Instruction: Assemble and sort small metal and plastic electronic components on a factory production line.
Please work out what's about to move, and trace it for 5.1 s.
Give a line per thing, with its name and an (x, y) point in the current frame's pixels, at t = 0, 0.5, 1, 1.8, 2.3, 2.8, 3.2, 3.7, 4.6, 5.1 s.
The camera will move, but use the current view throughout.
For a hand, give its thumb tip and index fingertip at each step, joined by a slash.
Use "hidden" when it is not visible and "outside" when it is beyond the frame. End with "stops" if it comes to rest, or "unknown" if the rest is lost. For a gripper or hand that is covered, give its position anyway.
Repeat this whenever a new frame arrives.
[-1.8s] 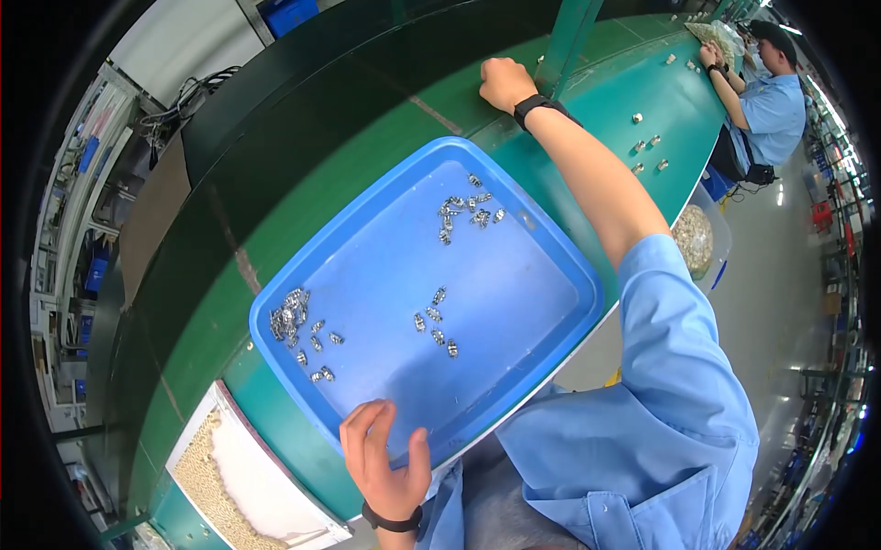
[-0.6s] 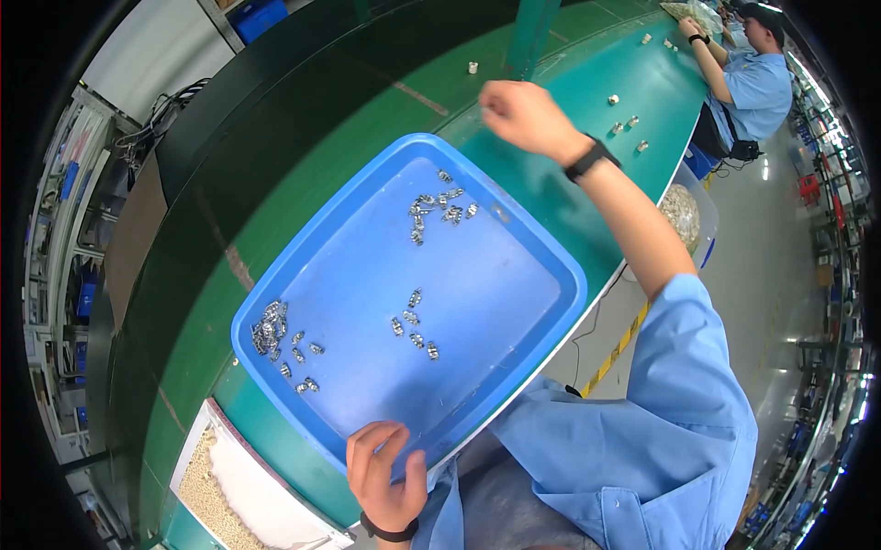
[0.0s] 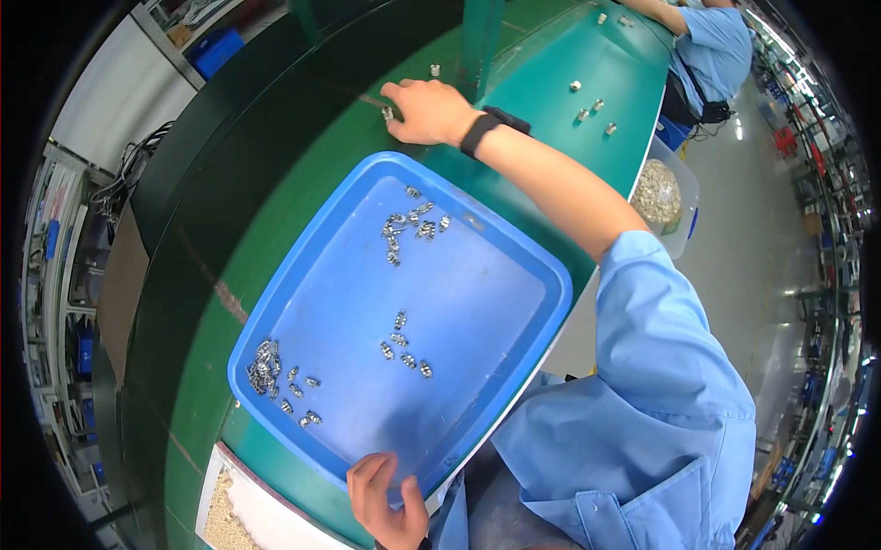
cream plastic socket with metal insert: (388, 113) (422, 80) stops
cream plastic socket with metal insert: (610, 129) (609, 126) (351, 124) (366, 121) stops
cream plastic socket with metal insert: (597, 106) (597, 106) (597, 106) (597, 106) (597, 106) (597, 106) (597, 106) (588, 98) (438, 143) (289, 221)
left hand: (410, 477)/(393, 462) (435, 476)/(417, 461) (424, 479)/(409, 466) (411, 471)/(402, 457) (434, 462)/(421, 449) unknown
right hand: (403, 116)/(405, 105) (603, 121)/(611, 116) (361, 127)/(363, 117) (444, 111)/(450, 99) (527, 101)/(533, 96) (314, 189)/(311, 181) (375, 125)/(393, 117) (580, 94)/(588, 90) (279, 236)/(278, 226) (365, 154)/(365, 153)

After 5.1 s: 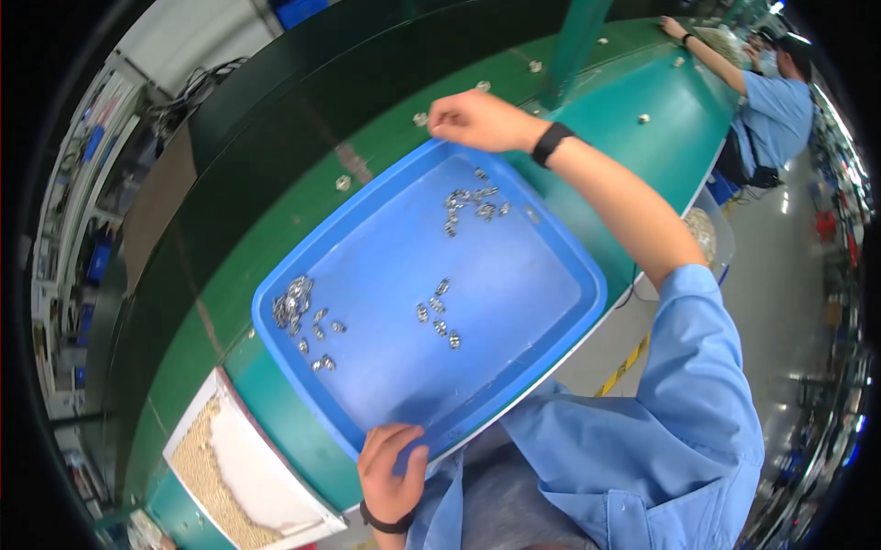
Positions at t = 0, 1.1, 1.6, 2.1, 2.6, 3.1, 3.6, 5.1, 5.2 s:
cream plastic socket with metal insert: (643, 118) (615, 128) (586, 139) (435, 136) (287, 208) (288, 220) (304, 197) stops
left hand: (424, 447)/(414, 431) (438, 440)/(432, 427) (434, 454)/(429, 440) (428, 464)/(420, 450) (405, 484)/(389, 472) (390, 489)/(377, 476) (304, 516)/(302, 505) (346, 476)/(330, 470) (367, 474)/(345, 466)
right hand: (441, 130)/(441, 130) (613, 130)/(619, 126) (585, 144)/(583, 134) (432, 146)/(427, 140) (277, 225)/(281, 217) (275, 240)/(273, 233) (335, 311)/(330, 297) (392, 449)/(373, 448) (396, 450)/(378, 448)

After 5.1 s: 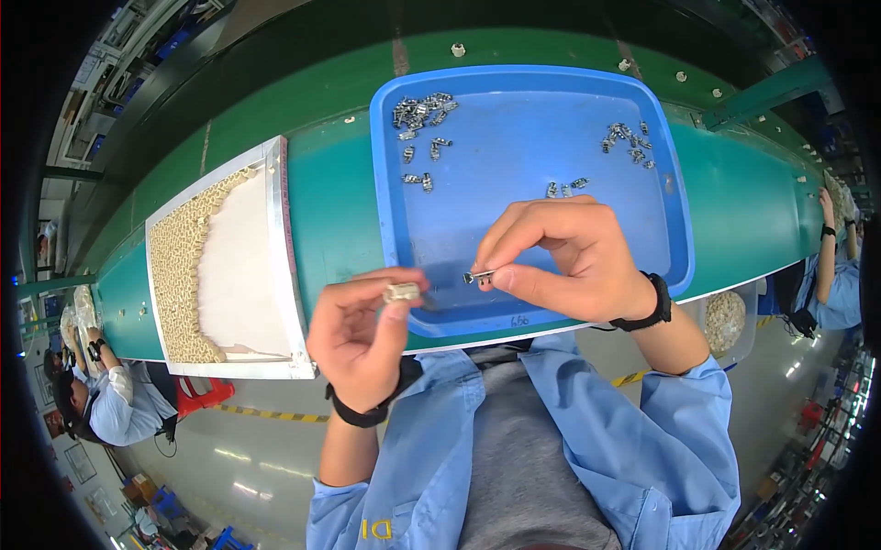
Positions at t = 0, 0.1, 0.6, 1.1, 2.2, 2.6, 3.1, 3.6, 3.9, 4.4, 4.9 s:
cream plastic socket: (402, 293) (428, 294) (457, 290) (470, 301) (482, 333) (483, 332) (483, 331) (487, 329) (482, 322) (569, 44) hidden
small metal clip: (479, 276) (487, 277) (491, 259) (483, 287) (504, 331) (506, 331) (503, 326) (494, 333) hidden hidden hidden
left hand: (400, 296)/(387, 277) (428, 305)/(410, 282) (471, 306)/(450, 272) (484, 319)/(470, 284) (494, 337)/(474, 316) (494, 336)/(474, 317) (494, 334)/(473, 316) (496, 336)/(473, 319) (494, 328)/(465, 308) (507, 302)/(493, 263) (488, 304)/(487, 286)
right hand: (501, 280)/(487, 265) (505, 283)/(493, 268) (500, 272)/(486, 253) (495, 297)/(488, 269) (515, 341)/(523, 319) (517, 340)/(523, 319) (513, 335)/(518, 312) (502, 337)/(508, 318) (487, 330)/(491, 302) (562, 53)/(561, 47) (493, 49)/(494, 47)

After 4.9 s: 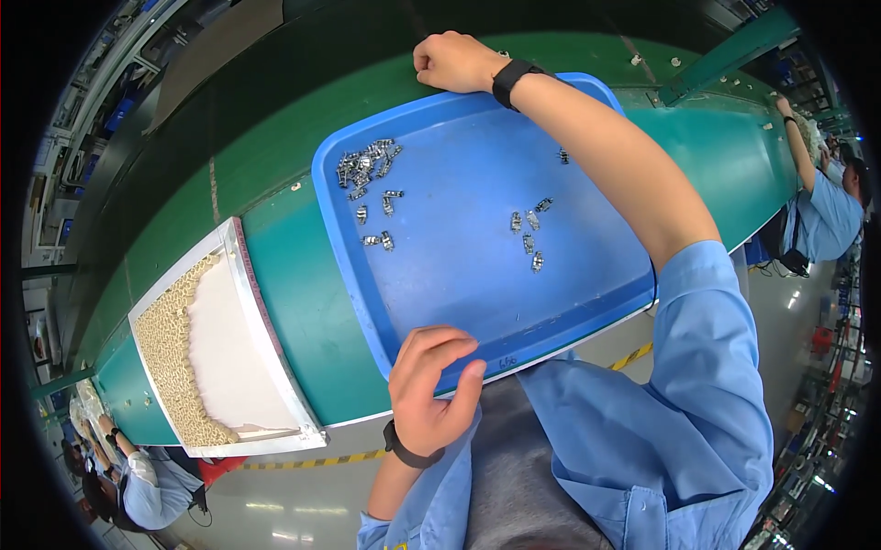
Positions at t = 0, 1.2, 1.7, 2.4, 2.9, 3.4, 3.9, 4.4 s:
cream plastic socket: hidden hidden (213, 265) (236, 278) (431, 385) (461, 388) (465, 388) (475, 387)
small metal clip: hidden hidden hidden (501, 275) (476, 373) (487, 387) stops
left hand: (473, 359)/(468, 344) (230, 346)/(230, 339) (219, 261)/(209, 255) (250, 287)/(235, 282) (447, 379)/(417, 372) (468, 382)/(442, 381) (475, 385)/(453, 382) (478, 381)/(461, 383)
right hand: (427, 72)/(428, 68) (574, 156)/(566, 143) (535, 200)/(527, 191) (517, 275)/(501, 263) (492, 379)/(477, 359) (488, 391)/(498, 368) stops

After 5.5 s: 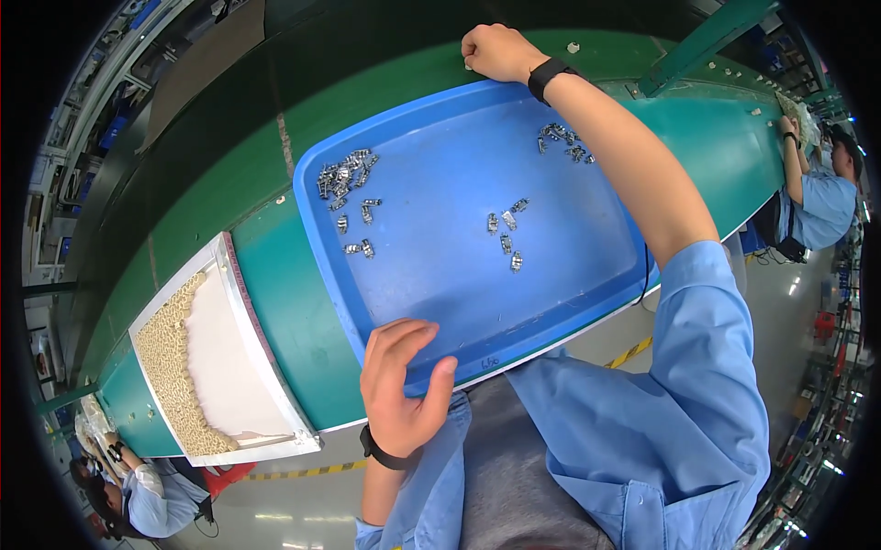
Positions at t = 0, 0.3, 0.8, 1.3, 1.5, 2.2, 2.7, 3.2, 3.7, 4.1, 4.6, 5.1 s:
cream plastic socket: (468, 63) (479, 61) (501, 58) stops
cream plastic socket: hidden hidden hidden (196, 279) (201, 276) (210, 281) (354, 327) (433, 384) (439, 378) (450, 378) (448, 349) (530, 49)
small metal clip: hidden hidden hidden (543, 132) (538, 142) (510, 193) (475, 258) (464, 378) (461, 372) (462, 376) (450, 345) hidden
left hand: (449, 358)/(432, 332) (452, 358)/(436, 334) (251, 345)/(249, 336) (201, 282)/(193, 273) (205, 278)/(196, 270) (214, 276)/(210, 266) (354, 323)/(340, 306) (459, 376)/(429, 362) (460, 377)/(432, 360) (468, 374)/(445, 360) (474, 358)/(430, 329) (459, 348)/(438, 317)
right hand: (476, 58)/(469, 55) (492, 51)/(488, 47) (555, 140)/(553, 133) (545, 136)/(549, 130) (544, 141)/(549, 136) (514, 184)/(515, 179) (495, 260)/(476, 252) (476, 383)/(469, 360) (479, 375)/(475, 358) (484, 373)/(477, 359) (464, 354)/(450, 328) (532, 46)/(531, 40)

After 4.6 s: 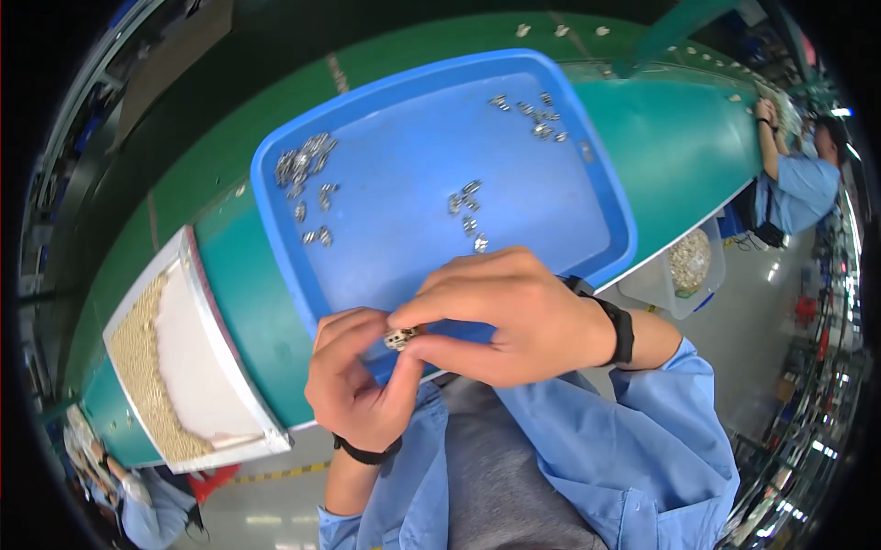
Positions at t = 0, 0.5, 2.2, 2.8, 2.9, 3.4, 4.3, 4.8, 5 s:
cream plastic socket: (398, 338) (503, 26) (542, 30) stops
cream plastic socket: hidden hidden (166, 278) (178, 269) (176, 269) (271, 288) (393, 363) (405, 370) (393, 347)
small metal clip: hidden hidden (544, 158) (531, 153) (529, 152) (497, 191) (407, 359) (401, 345) (399, 340)
left hand: (437, 348)/(386, 317) (423, 337)/(398, 304) (167, 280)/(160, 272) (180, 270)/(174, 265) (179, 270)/(173, 267) (272, 296)/(256, 280) (393, 355)/(377, 342) (403, 359)/(391, 342) (399, 355)/(372, 338)
right hand: (424, 343)/(407, 315) (503, 27)/(502, 22) (555, 163)/(544, 155) (539, 162)/(532, 158) (538, 160)/(531, 155) (517, 196)/(508, 187) (443, 342)/(441, 360) (435, 350)/(428, 359) (409, 357)/(401, 337)

